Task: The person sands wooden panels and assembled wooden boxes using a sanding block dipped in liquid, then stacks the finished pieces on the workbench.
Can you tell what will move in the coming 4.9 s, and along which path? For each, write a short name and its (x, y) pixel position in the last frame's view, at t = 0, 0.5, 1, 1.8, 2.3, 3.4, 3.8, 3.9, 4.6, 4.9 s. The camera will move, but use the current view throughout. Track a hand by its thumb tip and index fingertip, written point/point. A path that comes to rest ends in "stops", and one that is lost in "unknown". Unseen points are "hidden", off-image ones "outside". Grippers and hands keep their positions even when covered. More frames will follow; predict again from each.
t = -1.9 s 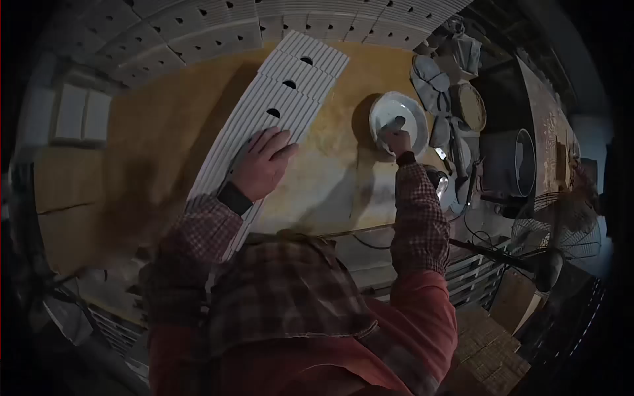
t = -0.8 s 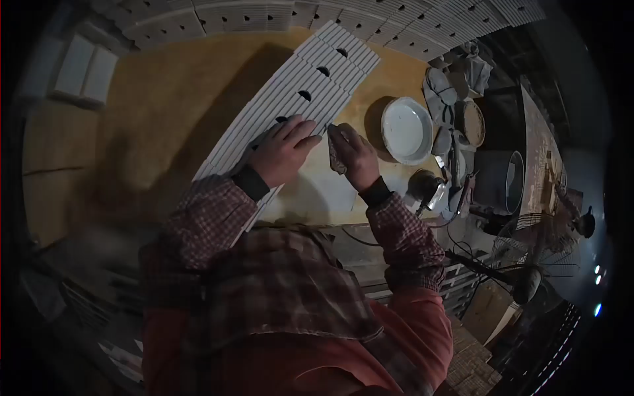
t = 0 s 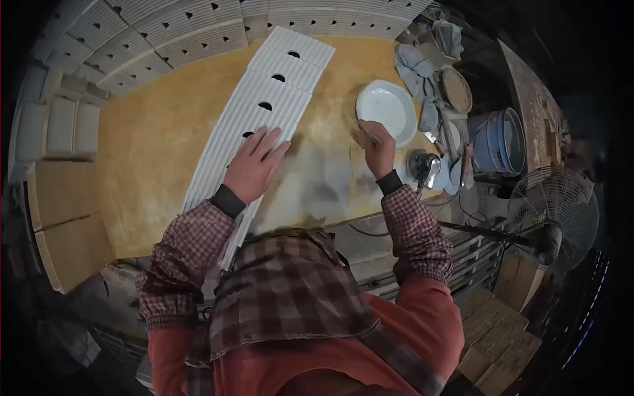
gray sanding block: (368, 133) (379, 111) (389, 110) (329, 166) (311, 177) (320, 180) (315, 185) (298, 192) (294, 204) (302, 204)
left hand: (274, 164)/(285, 145) (273, 163)/(286, 147) (274, 165)/(287, 149) (277, 156)/(284, 136) (278, 158)/(286, 139) (252, 231)/(258, 205) stops
right hand: (365, 136)/(362, 123) (374, 115)/(377, 119) (381, 115)/(383, 124) (329, 164)/(317, 147) (323, 174)/(306, 154) (315, 178)/(305, 159) (315, 186)/(298, 166) (302, 190)/(292, 169) (306, 200)/(291, 178) (301, 204)/(289, 180)

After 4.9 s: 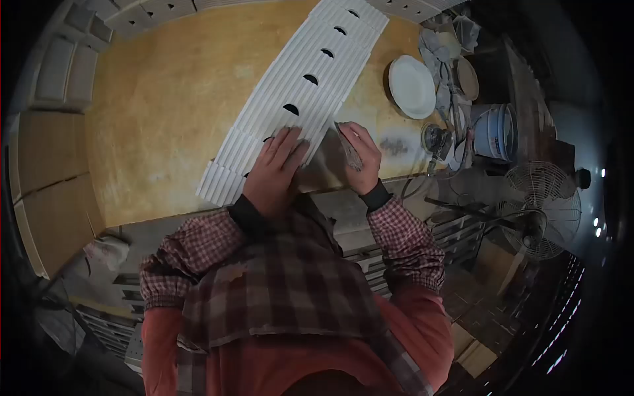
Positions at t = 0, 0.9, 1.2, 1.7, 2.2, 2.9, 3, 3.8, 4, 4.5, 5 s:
gray sanding block: (349, 149) (341, 158) (329, 149) (392, 126) (401, 85) (380, 108) (370, 108) (352, 98) (347, 101) (373, 86) (352, 137)
left hand: (297, 170)/(306, 145) (291, 172)/(305, 144) (293, 170)/(303, 140) (306, 159)/(317, 130) (320, 146)/(327, 112) (309, 146)/(320, 121) (313, 147)/(322, 119) (307, 150)/(311, 119) (307, 148)/(312, 120) (312, 139)/(323, 113) (301, 168)/(301, 135)
right hand: (344, 151)/(342, 125) (339, 158)/(335, 135) (335, 148)/(329, 126) (385, 127)/(383, 117) (394, 87)/(396, 92) (373, 110)/(362, 106) (365, 111)/(349, 107) (355, 101)/(333, 103) (354, 98)/(331, 105) (366, 98)/(357, 97) (350, 138)/(337, 123)

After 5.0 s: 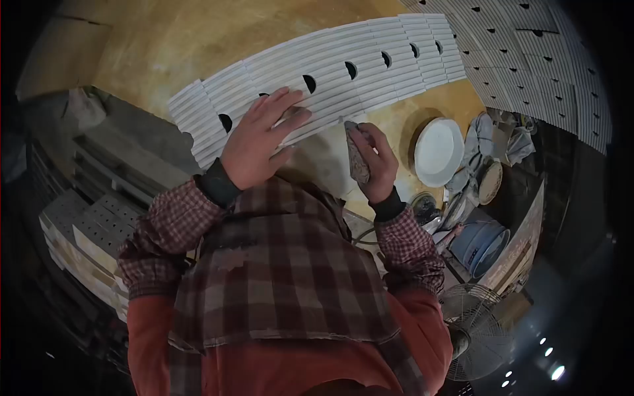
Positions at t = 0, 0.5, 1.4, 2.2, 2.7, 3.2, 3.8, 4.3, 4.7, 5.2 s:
gray sanding block: (357, 154) (344, 162) (304, 170) (288, 179) (265, 169) (261, 169) (300, 155) (278, 182) (262, 183) (262, 171)
left hand: (284, 148)/(307, 115) (284, 150)/(305, 117) (250, 154)/(277, 133) (251, 151)/(277, 131) (237, 147)/(259, 123) stops
right hand: (354, 155)/(352, 131) (347, 161)/(342, 137) (308, 174)/(311, 149) (295, 178)/(297, 153) (274, 172)/(280, 144) (272, 172)/(277, 144) (289, 154)/(280, 155) (278, 171)/(283, 156) (263, 185)/(266, 159) (269, 170)/(278, 149)

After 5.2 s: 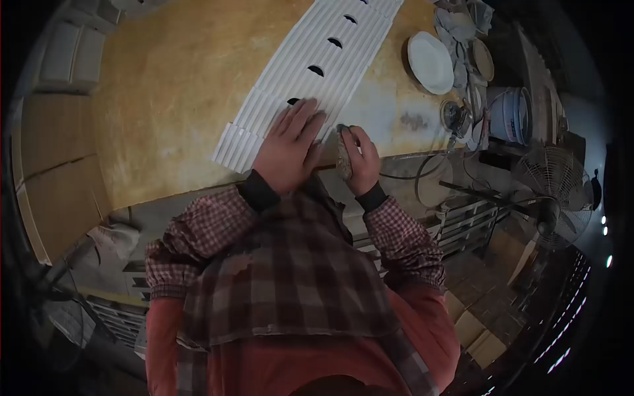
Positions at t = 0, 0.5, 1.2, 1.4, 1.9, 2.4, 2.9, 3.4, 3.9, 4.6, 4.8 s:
gray sanding block: (343, 153) (350, 155) (348, 160) (356, 170) (346, 166) (385, 148) (434, 78) (420, 61) (431, 88) (347, 167) (359, 155)
left hand: (317, 146)/(322, 117) (315, 146)/(323, 116) (319, 146)/(328, 117) (290, 158)/(300, 128) (281, 156)/(293, 131) (199, 150)/(195, 126) (238, 155)/(233, 139) (238, 157)/(233, 142) (242, 153)/(239, 138) (242, 149)/(239, 134) (241, 145)/(239, 132)
right hand: (345, 151)/(345, 129) (360, 151)/(348, 130) (352, 158)/(346, 135) (351, 164)/(345, 145) (345, 161)/(341, 136) (379, 148)/(381, 128) (428, 76)/(429, 80) (415, 60)/(419, 67) (426, 90)/(424, 96) (351, 161)/(342, 144) (356, 155)/(347, 134)

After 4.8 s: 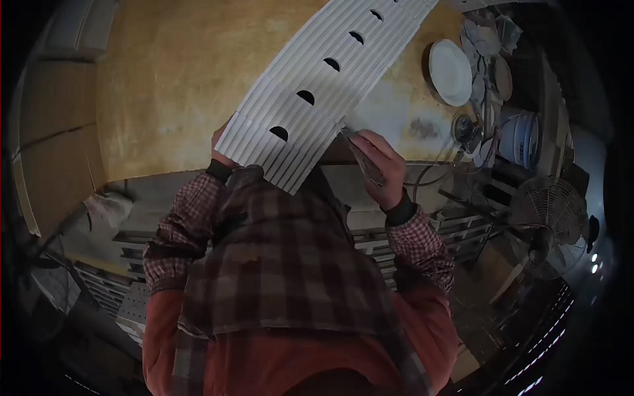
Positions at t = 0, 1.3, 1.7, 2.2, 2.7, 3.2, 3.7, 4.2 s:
gray sanding block: (364, 160) (349, 184) (341, 185) (370, 177) (342, 198) (342, 191) (337, 212) (342, 201)
left hand: (247, 131)/(246, 118) (261, 129)/(257, 109) (259, 130)/(253, 109) (263, 129)/(258, 112) (263, 128)/(259, 115) (263, 128)/(260, 119) (267, 124)/(262, 111) (267, 122)/(266, 113)
right hand: (360, 159)/(355, 138) (359, 179)/(349, 161) (351, 184)/(342, 159) (366, 174)/(358, 156) (346, 193)/(340, 175) (349, 189)/(344, 167) (347, 205)/(337, 189) (345, 194)/(338, 177)

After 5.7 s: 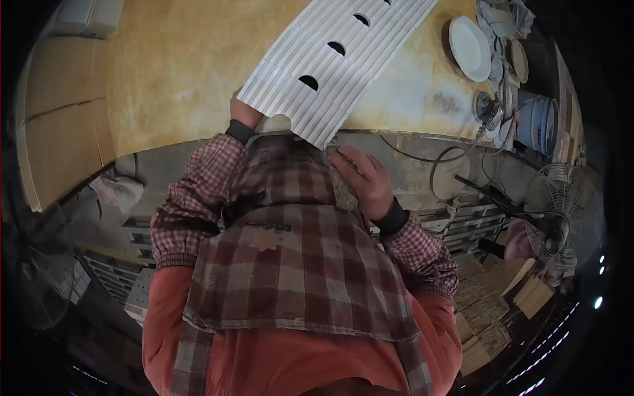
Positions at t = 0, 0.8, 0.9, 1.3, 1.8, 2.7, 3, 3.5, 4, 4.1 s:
gray sanding block: (342, 180) (352, 178) (354, 175) (351, 171) (370, 170) (350, 151) (366, 163) (401, 132) outside outside
left hand: (268, 93)/(267, 85) (268, 95)/(263, 87) (269, 95)/(264, 87) (266, 98)/(261, 88) (265, 99)/(261, 90) (259, 102)/(257, 95) (262, 103)/(260, 91) (262, 101)/(252, 81) (291, 150)/(277, 131) (298, 147)/(284, 129)
right hand: (345, 180)/(337, 152) (348, 176)/(340, 152) (350, 173)/(343, 149) (351, 162)/(344, 142) (356, 161)/(352, 138) (359, 154)/(353, 126) (360, 171)/(351, 145) (392, 127)/(385, 110) outside outside

